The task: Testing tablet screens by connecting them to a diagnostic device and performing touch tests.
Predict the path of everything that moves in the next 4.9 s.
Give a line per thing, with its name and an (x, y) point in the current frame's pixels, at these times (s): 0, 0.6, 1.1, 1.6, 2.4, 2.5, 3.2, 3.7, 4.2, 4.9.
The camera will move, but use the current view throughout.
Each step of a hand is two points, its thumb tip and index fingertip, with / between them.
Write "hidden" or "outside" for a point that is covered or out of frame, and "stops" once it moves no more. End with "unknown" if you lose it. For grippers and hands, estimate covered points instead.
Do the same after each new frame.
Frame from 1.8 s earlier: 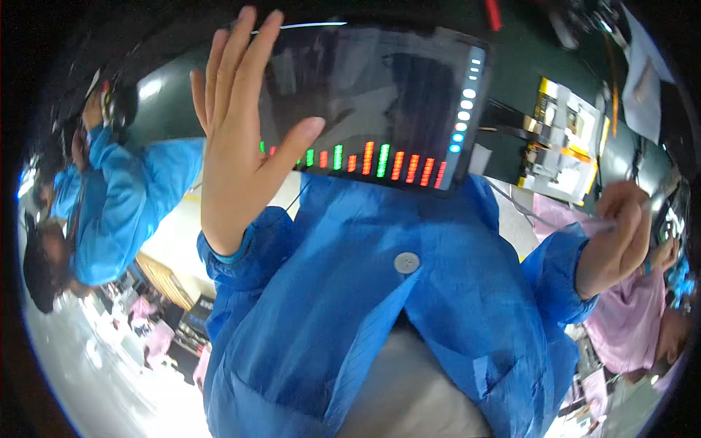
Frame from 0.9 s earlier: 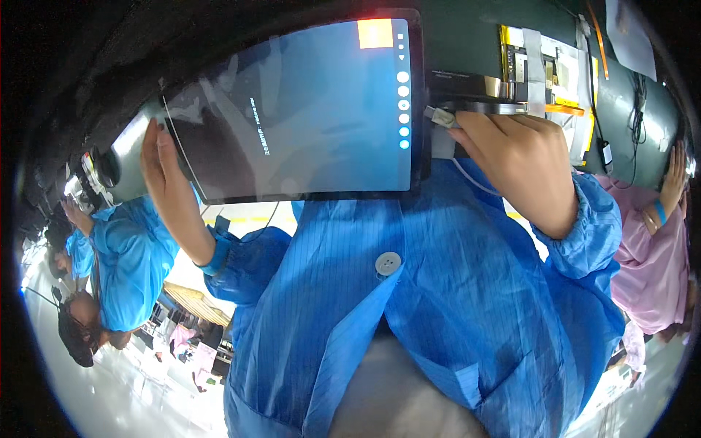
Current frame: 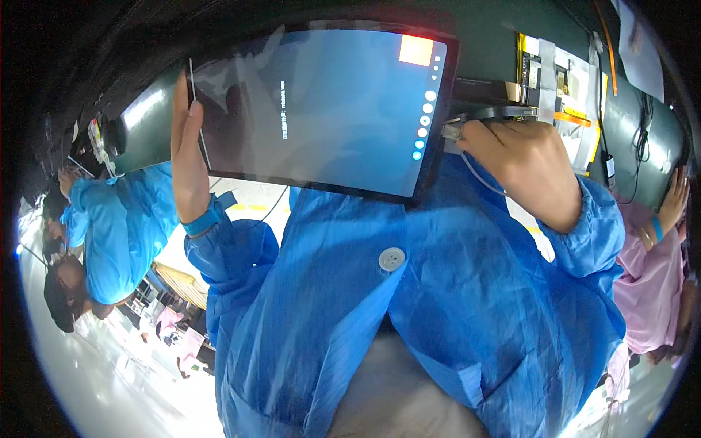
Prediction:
black tablet screen assembly: (323, 112) (320, 111) (330, 106) (333, 106) (320, 114) (321, 115) (319, 116) (327, 120) (335, 125) (329, 117)
gray USB cable: (452, 130) (453, 135) (459, 137) (463, 206) (454, 147) (455, 147) (455, 148) (457, 149) (456, 147) (465, 149)
left hand: (196, 108)/(188, 80) (425, 107)/(407, 15) (438, 103)/(431, 23) (416, 108)/(418, 28) (196, 125)/(186, 83) (198, 125)/(188, 82) (194, 123)/(187, 83) (212, 130)/(195, 85) (398, 109)/(378, 30) (440, 116)/(442, 44)
right hand: (469, 151)/(483, 146) (470, 157)/(468, 138) (486, 166)/(476, 146) (479, 210)/(484, 193) (467, 162)/(478, 149) (467, 161)/(478, 148) (468, 165)/(476, 152) (470, 163)/(476, 150) (476, 167)/(476, 150) (483, 173)/(482, 161)

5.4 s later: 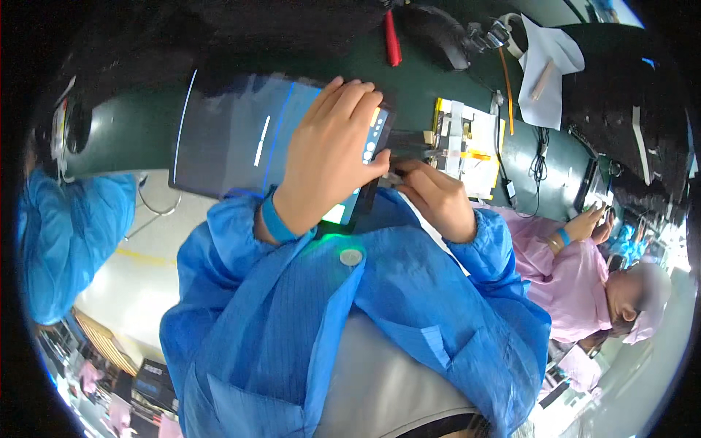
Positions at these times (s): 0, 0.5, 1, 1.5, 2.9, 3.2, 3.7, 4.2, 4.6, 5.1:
black tablet screen assembly: (283, 145) (283, 148) (283, 148) (283, 148) (267, 152) (248, 149) (248, 149) (248, 149) (267, 156) (275, 156)
gray USB cable: (393, 177) (457, 230) hidden hidden hidden hidden hidden hidden hidden hidden
black cable with silver USB adapter: hidden hidden hidden (527, 108) (378, 184) (369, 181) (369, 181) (369, 181) (373, 185) (371, 188)
black computer mouse: (440, 37) (440, 37) (440, 37) (440, 37) (440, 37) (440, 37) (437, 42) (438, 35) (440, 58) hidden
left hand: (380, 149)/(384, 96) (333, 194)/(333, 122) (217, 210)/(228, 189) (199, 196)/(202, 169) (150, 130)/(155, 86) (144, 138)/(151, 99) (155, 161)/(148, 122) (136, 144)/(125, 109) (355, 164)/(361, 90) (355, 170)/(365, 102)
right hand: (401, 192)/(407, 183) (464, 224)/(465, 234) (510, 105)/(519, 107) (523, 126)/(524, 120) (388, 197)/(402, 192) (473, 61)/(482, 43) (439, 54)/(439, 9) (439, 50)/(434, 8) (394, 202)/(408, 197) (395, 202)/(390, 189)

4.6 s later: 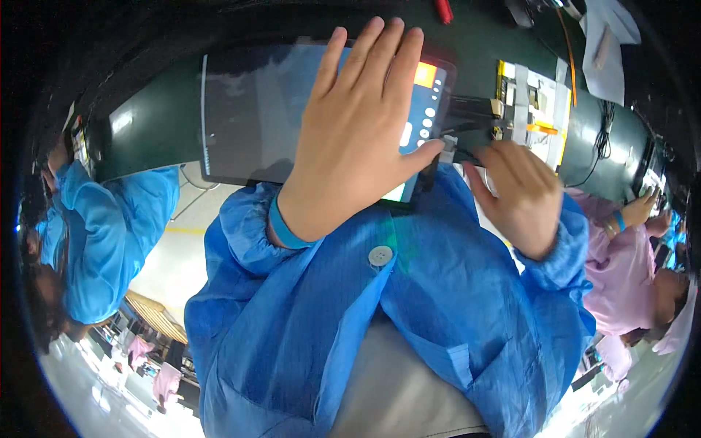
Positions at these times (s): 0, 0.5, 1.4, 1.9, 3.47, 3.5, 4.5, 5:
black tablet screen assembly: (326, 120) (335, 119) (340, 127) (321, 120) (315, 107) (315, 107) (315, 107) (317, 115)
black cable with silver USB adapter: (449, 149) (446, 150) (480, 172) (445, 145) (443, 132) (443, 132) (443, 132) (434, 135)
black computer mouse: (520, 12) hidden hidden hidden outside outside outside outside
left hand: (430, 126)/(434, 42) (428, 132)/(436, 56) (404, 115)/(400, 24) (192, 112)/(182, 76) (194, 158)/(170, 118) (197, 157)/(170, 117) (355, 162)/(358, 78) (447, 102)/(483, 31)
right hand: (473, 169)/(488, 164) (471, 167)/(467, 153) (493, 179)/(487, 187) (461, 165)/(468, 157) outside outside (509, 78)/(515, 58) (450, 154)/(451, 140)

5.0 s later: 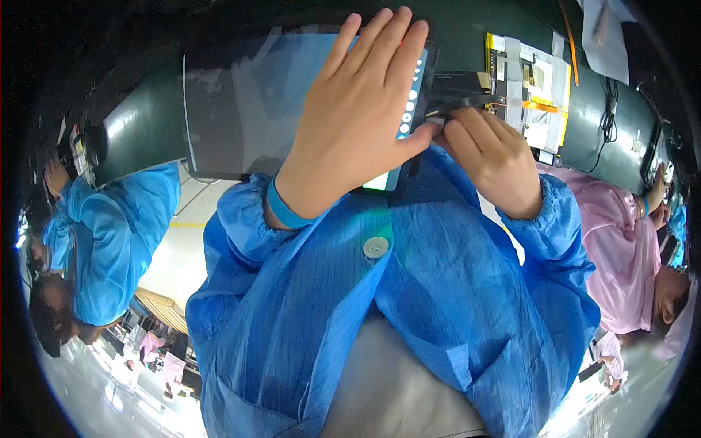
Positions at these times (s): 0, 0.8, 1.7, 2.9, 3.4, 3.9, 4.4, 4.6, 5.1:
black tablet screen assembly: (309, 109) (305, 114) (323, 94) stops
black cable with silver USB adapter: (436, 126) (513, 158) hidden hidden hidden hidden hidden hidden hidden
left hand: (446, 92)/(481, 11) (415, 124)/(416, 35) (415, 185)/(440, 155) (363, 91)/(391, 32) (299, 141)/(304, 94) (266, 168)/(271, 127) (236, 134)/(259, 73) (300, 33)/outside (392, 15)/outside
right hand: (453, 146)/(453, 132) (503, 166)/(513, 152) (548, 68)/(538, 53) (518, 46)/(488, 28) (529, 41)/(500, 30) (532, 36)/(506, 29) (562, 53)/(537, 44) (552, 62)/(536, 63) (549, 70)/(527, 68)

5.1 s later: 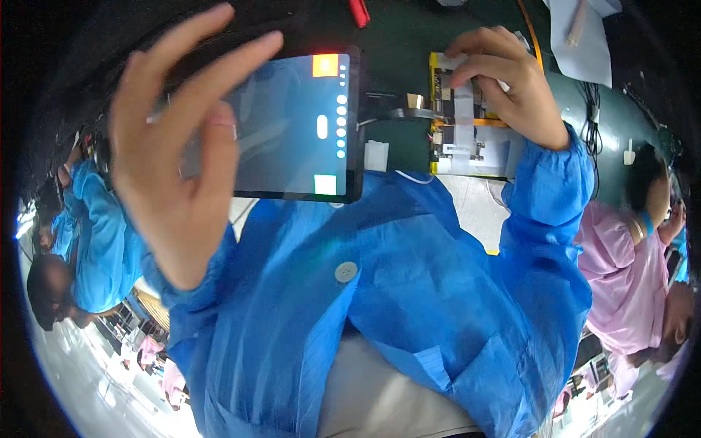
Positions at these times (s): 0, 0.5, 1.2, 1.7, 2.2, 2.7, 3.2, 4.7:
black tablet screen assembly: (268, 126) (268, 126) (268, 126) (268, 126) (266, 121) (248, 134) (239, 145) (175, 162)
red pen: (358, 12) (358, 12) (358, 12) (358, 12) (358, 12) (358, 12) (358, 12) (432, 173)
left hand: (219, 89)/(268, 34) (428, 104)/(422, 91) (446, 116)/(448, 110) (414, 88)/(458, 66) (269, 183)/(262, 130) (256, 182)/(253, 169) (173, 158)/(178, 96) (87, 299)/(96, 330)
right hand: (494, 75)/(466, 77) (460, 90)/(437, 91) (481, 147)/(471, 129) (475, 150)/(462, 126) (409, 167)/(382, 138) (382, 227)/(367, 166) (357, 183)/(322, 166) (407, 161)/(435, 101)

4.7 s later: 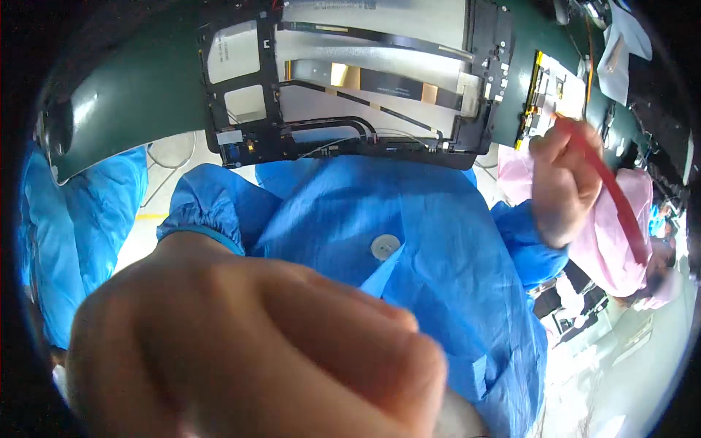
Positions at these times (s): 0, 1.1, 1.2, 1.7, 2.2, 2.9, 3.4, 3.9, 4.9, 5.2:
black tablet screen assembly: (356, 79) (356, 79) (377, 80) (381, 72) (608, 152) hidden hidden hidden hidden hidden
red pen: (608, 184) (556, 210) (529, 217) (494, 179) (624, 280) hidden hidden hidden hidden hidden
left hand: outside (165, 97)/(162, 57) (188, 82)/(185, 44) (232, 67)/(213, 9) (541, 104)/outside (513, 102)/(521, 71) (498, 97)/(507, 74) (624, 243)/(628, 70) unknown
right hand: (557, 155)/(572, 112) (562, 162)/(545, 139) (537, 136)/(518, 118) (483, 124)/(499, 119) (624, 229)/(623, 229) unknown

